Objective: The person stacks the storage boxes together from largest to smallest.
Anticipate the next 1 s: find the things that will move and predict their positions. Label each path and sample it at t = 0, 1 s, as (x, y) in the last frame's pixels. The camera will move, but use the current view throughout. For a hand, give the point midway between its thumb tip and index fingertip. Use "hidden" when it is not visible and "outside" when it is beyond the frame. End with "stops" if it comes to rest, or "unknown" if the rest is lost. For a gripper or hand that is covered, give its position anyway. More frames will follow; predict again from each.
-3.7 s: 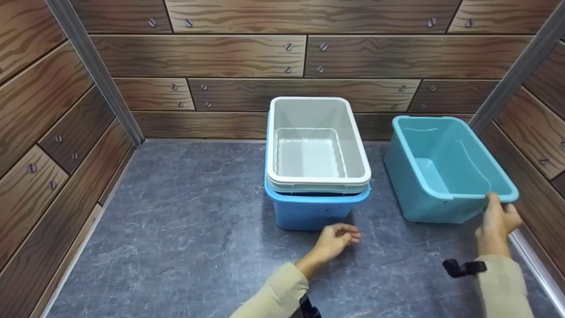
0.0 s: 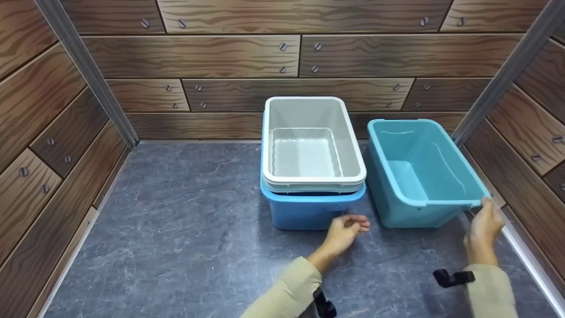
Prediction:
left hand: (369, 225) (375, 215)

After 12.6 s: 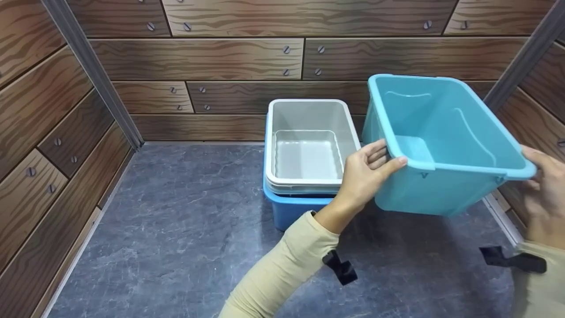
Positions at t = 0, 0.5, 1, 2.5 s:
teal plastic storage box: (441, 143) (444, 139) (445, 137) (447, 130)
left hand: (399, 155) (401, 150) (399, 148) (400, 140)

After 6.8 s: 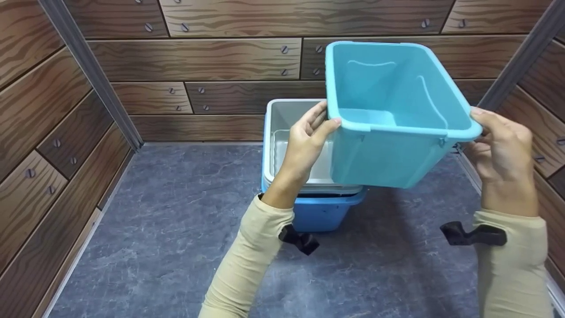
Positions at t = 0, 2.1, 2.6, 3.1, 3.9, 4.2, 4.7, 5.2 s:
teal plastic storage box: (395, 113) (370, 112) (362, 109) (352, 108) (342, 106) (338, 107) (329, 107) (325, 110)
left hand: (339, 116) (315, 116) (307, 115) (298, 115) (288, 114) (285, 114) (278, 115) (275, 118)

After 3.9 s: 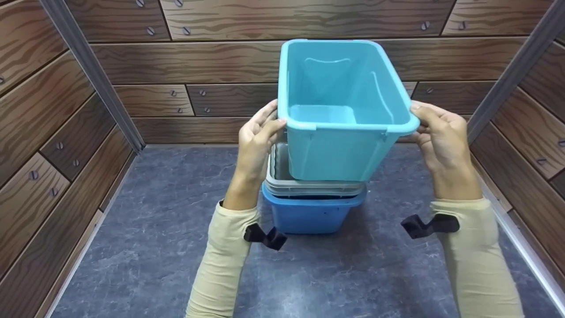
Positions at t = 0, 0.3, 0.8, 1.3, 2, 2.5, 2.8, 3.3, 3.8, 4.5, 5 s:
teal plastic storage box: (342, 108) (338, 109) (329, 110) (324, 112) (321, 115) (320, 118) (319, 119) (318, 122) (317, 124) (318, 126) (316, 129)
left hand: (288, 116) (285, 116) (278, 117) (275, 120) (273, 126) (274, 129) (274, 130) (274, 134) (273, 136) (277, 141) (276, 145)
right hand: (411, 111) (407, 111) (397, 110) (390, 113) (382, 119) (379, 122) (378, 124) (377, 128) (374, 134) (373, 139) (370, 142)

